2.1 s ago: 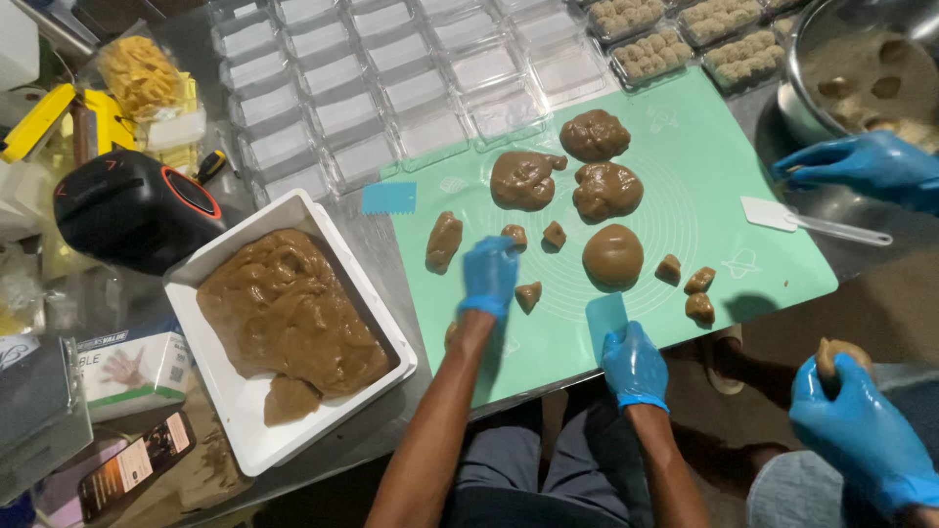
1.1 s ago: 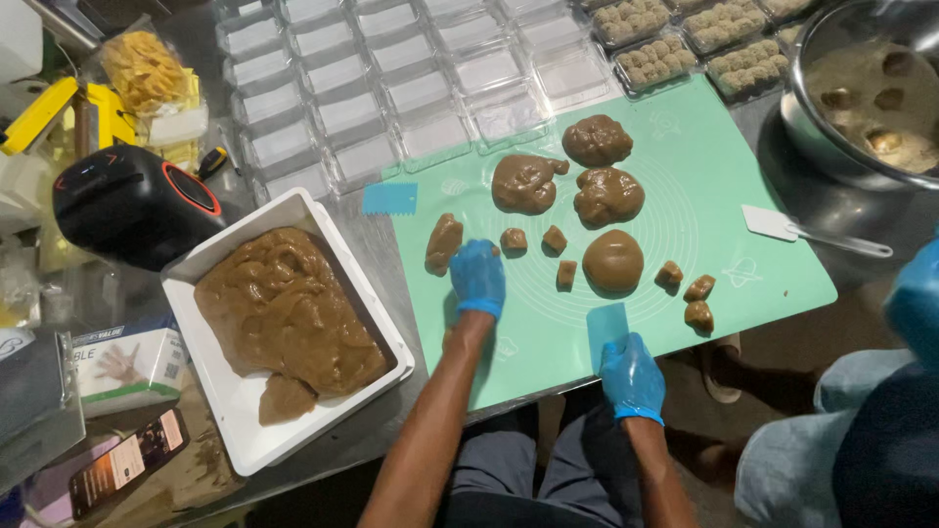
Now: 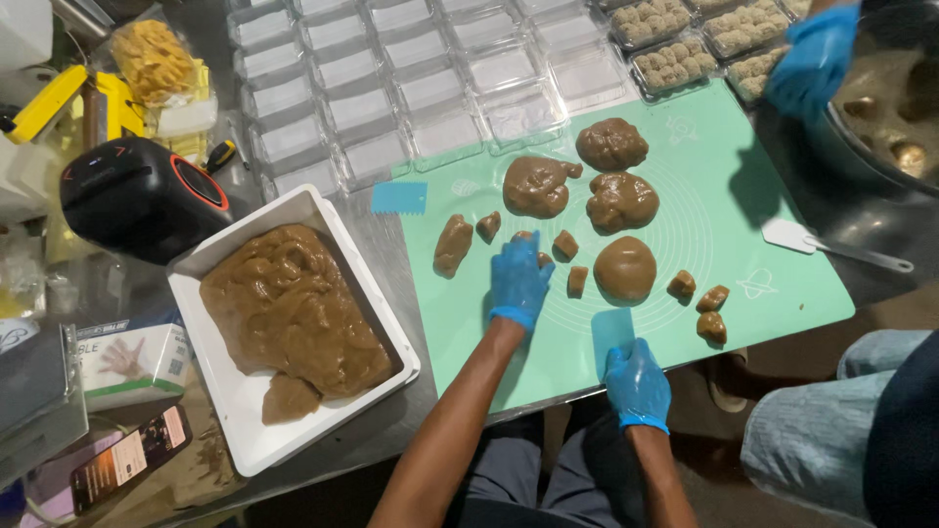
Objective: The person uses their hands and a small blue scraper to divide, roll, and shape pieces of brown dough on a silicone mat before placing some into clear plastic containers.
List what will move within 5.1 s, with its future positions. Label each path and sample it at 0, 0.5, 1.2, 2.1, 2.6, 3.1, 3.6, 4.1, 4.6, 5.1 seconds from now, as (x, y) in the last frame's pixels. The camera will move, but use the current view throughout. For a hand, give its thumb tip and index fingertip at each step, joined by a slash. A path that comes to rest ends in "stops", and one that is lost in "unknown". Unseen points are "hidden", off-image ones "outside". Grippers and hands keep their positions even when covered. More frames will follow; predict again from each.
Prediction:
blue rounded dough scraper: (612, 331) (628, 346) (642, 341) stops
long dough log: (452, 245) (478, 279) hidden hidden (495, 373) (469, 331) (489, 354) (509, 379) (519, 368) (504, 348)
left hand: (549, 260)/(537, 244) (482, 283)/(471, 285) (487, 369)/(477, 323) (474, 328)/(464, 289) (512, 422)/(498, 375) (464, 344)/(454, 303) (479, 341)/(471, 301) (519, 416)/(503, 371) (492, 388)/(483, 369) (492, 334)/(484, 294)
right hand: (617, 349)/(628, 356) (604, 349)/(633, 317) (469, 348)/(470, 313) (449, 316)/(445, 280) (515, 423)/(508, 376) (463, 344)/(464, 301) (474, 338)/(478, 298) (542, 407)/(532, 362) (568, 360)/(564, 343) (467, 320)/(469, 284)

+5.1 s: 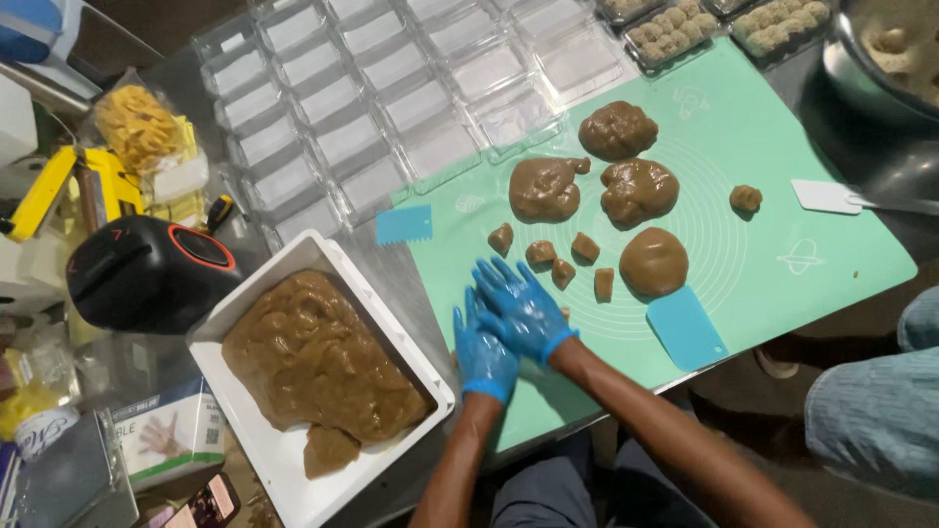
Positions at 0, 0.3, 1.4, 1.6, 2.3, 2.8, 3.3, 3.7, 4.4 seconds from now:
blue rounded dough scraper: (685, 329) (685, 329) (685, 329) (685, 314) (662, 366) (490, 371) (500, 348) (501, 364) (520, 354)
long dough log: (525, 343) (514, 333) (545, 358) (553, 363) (541, 363) (541, 369) (516, 373) (545, 364) (536, 373)
left hand: (510, 328)/(495, 289) (527, 366)/(504, 321) (507, 377)/(500, 362) (538, 381)/(519, 345) (530, 359)/(517, 333) (502, 385)/(495, 373) (494, 361)/(459, 332) (515, 373)/(515, 362) (539, 379)/(535, 371)
right hand: (481, 320)/(477, 282) (519, 359)/(514, 310) (629, 332)/(624, 315) (676, 325)/(720, 288) (661, 360)/(679, 359) (509, 364)/(524, 364) (527, 334)/(541, 334) (519, 360)/(537, 360) (541, 350)/(554, 350)

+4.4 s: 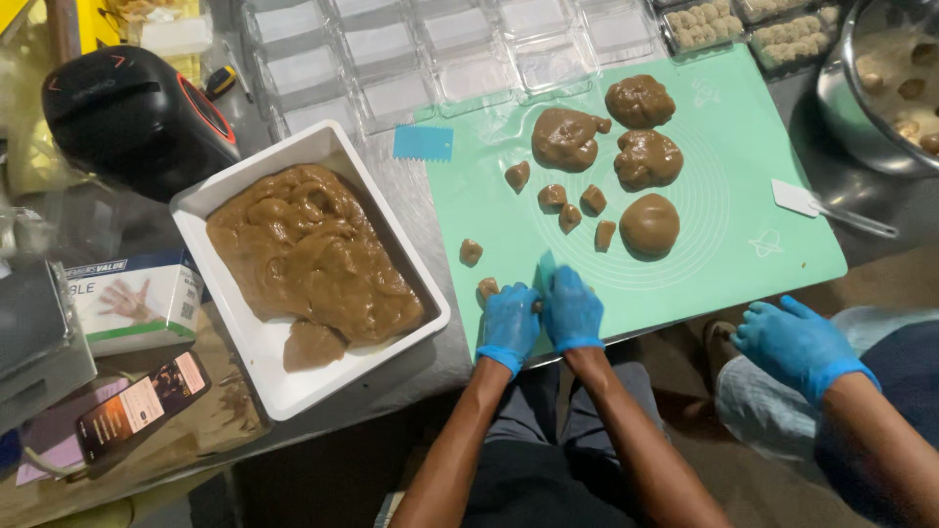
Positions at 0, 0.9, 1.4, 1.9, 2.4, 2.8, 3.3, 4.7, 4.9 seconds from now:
blue rounded dough scraper: (546, 274) (564, 252) (596, 288) (593, 325) (590, 359) (622, 334) (576, 285) (599, 236) (564, 201)
long dough log: (538, 305) (555, 296) hidden hidden hidden hidden hidden hidden hidden
small dough piece: (552, 197) (552, 197) (552, 197) (552, 197) (552, 197) (552, 197) (552, 197) (536, 185) (534, 190)
small dough piece: (487, 289) (487, 289) (487, 289) (487, 289) (491, 269) (494, 276) (498, 284) stops
left hand: (538, 313)/(535, 305) (556, 301)/(555, 293) (540, 320)/(523, 303) (522, 317)/(522, 314) (489, 270)/(488, 273) (522, 271)/(518, 275) (561, 307)/(562, 308) (531, 179)/(525, 182) (524, 184)/(517, 189)
right hand: (547, 285)/(558, 287) (571, 263)/(578, 263) (601, 294)/(608, 296) (544, 302)/(542, 297) (598, 363)/(602, 354) (625, 346)/(631, 345) (585, 296)/(590, 295) (602, 239)/(608, 245) (572, 205)/(579, 210)

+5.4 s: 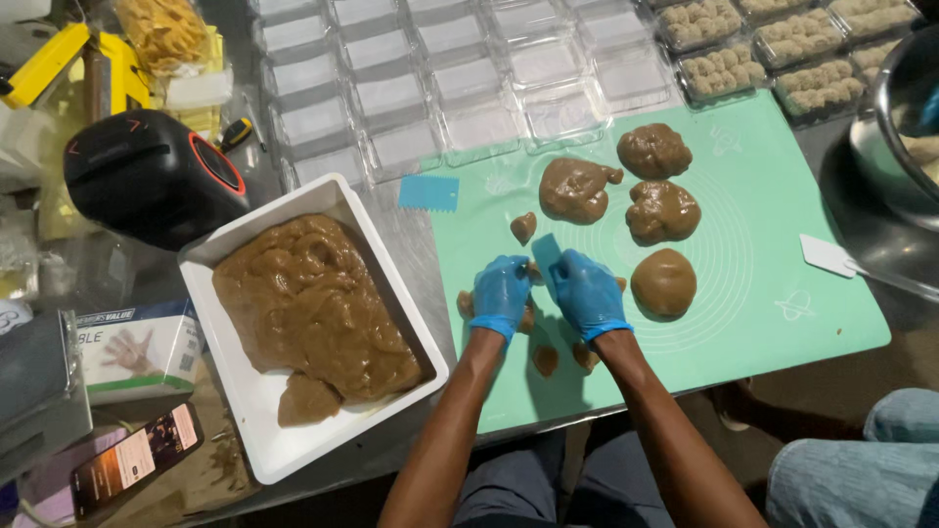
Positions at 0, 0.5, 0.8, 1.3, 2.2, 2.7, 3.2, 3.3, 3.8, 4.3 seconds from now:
blue rounded dough scraper: (547, 257) (527, 258) (616, 295) (676, 341) (690, 341) (694, 339) (711, 346) (714, 343) (691, 324) (712, 350)
small dough piece: (533, 270) (511, 263) (562, 280) stops
small dough piece: (584, 355) (584, 355) (584, 355) (584, 355) (584, 355) (584, 355) (584, 355) (584, 355) (584, 355) (605, 352)
left hand: (527, 276)/(524, 268) (510, 260)/(511, 264) (496, 326)/(492, 335) (489, 343)/(481, 332) (530, 277)/(520, 255) (520, 233)/(517, 206) (543, 351)/(554, 326) (527, 332)/(532, 309) (636, 408)/(644, 375) (518, 357)/(507, 326)
right hand: (559, 271)/(565, 274) (541, 266)/(545, 265) (619, 294)/(623, 298) (676, 335)/(680, 343) (686, 332)/(680, 335) (688, 332)/(682, 333) (709, 329)/(699, 333) (712, 330)/(702, 334) (689, 313)/(682, 321) (590, 350)/(604, 315)

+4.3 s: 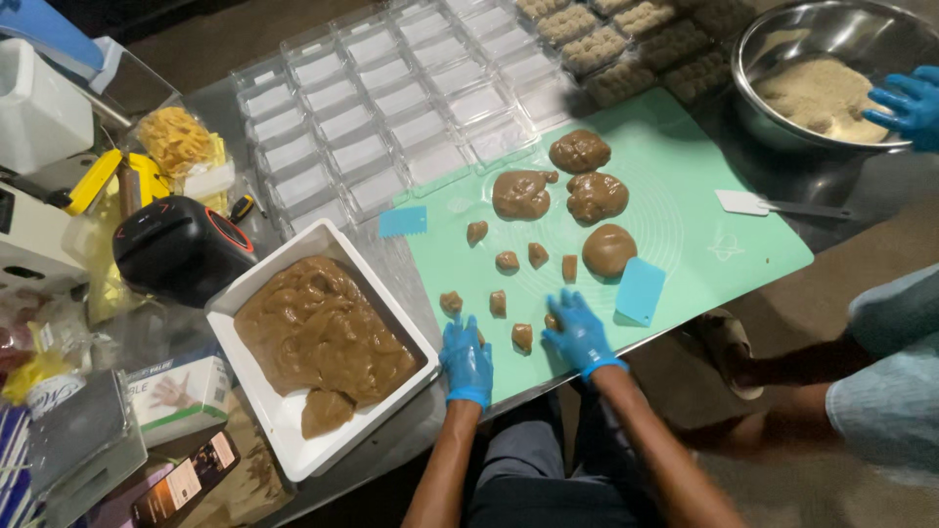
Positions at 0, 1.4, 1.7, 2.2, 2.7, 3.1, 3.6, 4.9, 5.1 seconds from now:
small dough piece: (478, 337) hidden hidden (699, 169) (674, 213) hidden hidden hidden hidden
small dough piece: (521, 337) (521, 337) (521, 337) (521, 337) (521, 337) (521, 337) (521, 337) (570, 236) (670, 238)
small dough piece: (553, 320) (682, 233) (665, 215) (658, 183) stops
left hand: (487, 347)/(473, 321) (506, 347)/(497, 330) (504, 349)/(498, 333) (504, 350)/(499, 338) (510, 353)/(502, 342) (507, 353)/(499, 343) (506, 351)/(504, 341) (507, 301)/(488, 276) (502, 302)/(492, 283)
right hand: (549, 329)/(554, 296) (681, 229)/(684, 206) (691, 202)/(680, 192) (704, 157)/(691, 156) (626, 216)/(625, 207) (558, 273)/(558, 270) (576, 253)/(577, 256) (573, 248)/(578, 240) (673, 239)/(670, 239)

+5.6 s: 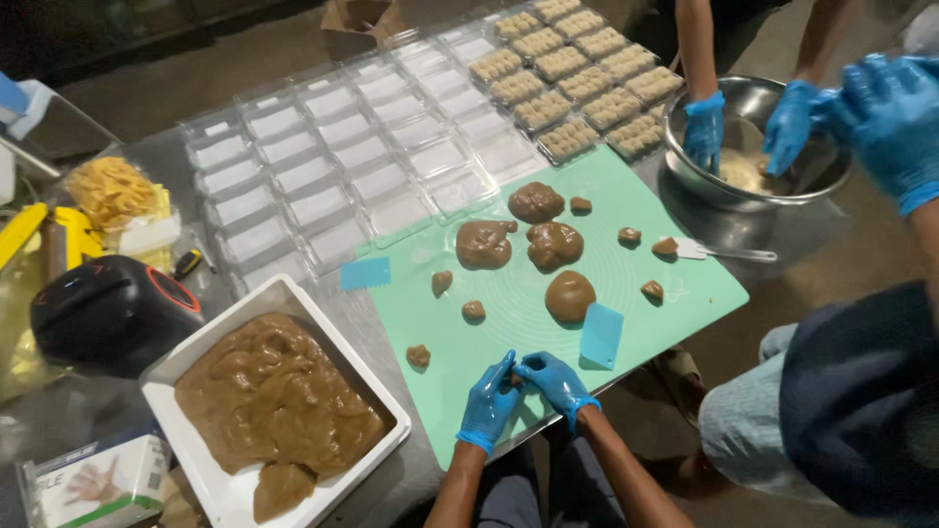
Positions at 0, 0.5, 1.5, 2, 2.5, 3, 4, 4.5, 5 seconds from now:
blue rounded dough scraper: (600, 336) (600, 336) (610, 374) (602, 385) (601, 385) (573, 395) (567, 385) (475, 380) (446, 383)
smooth round dough ball: (569, 296) (569, 296) (486, 401) (484, 409) (507, 380) (506, 384) (505, 389) (493, 405) (480, 404)
small dough piece: (515, 377) (659, 296) (656, 306) stops
left hand: (520, 388)/(510, 354) (573, 337)/(542, 313) (508, 392)/(467, 360) (496, 385)/(477, 365) (503, 354)/(493, 364) (537, 376)/(506, 341) (516, 372)/(491, 353) (492, 392)/(478, 379) (490, 391)/(474, 383)
right hand: (518, 371)/(524, 367) (623, 304)/(634, 299) (620, 350)/(628, 345) (617, 349)/(619, 350) (617, 353)/(620, 351) (569, 357)/(571, 332) (575, 374)/(587, 367) (512, 372)/(514, 370) (497, 385)/(495, 381)

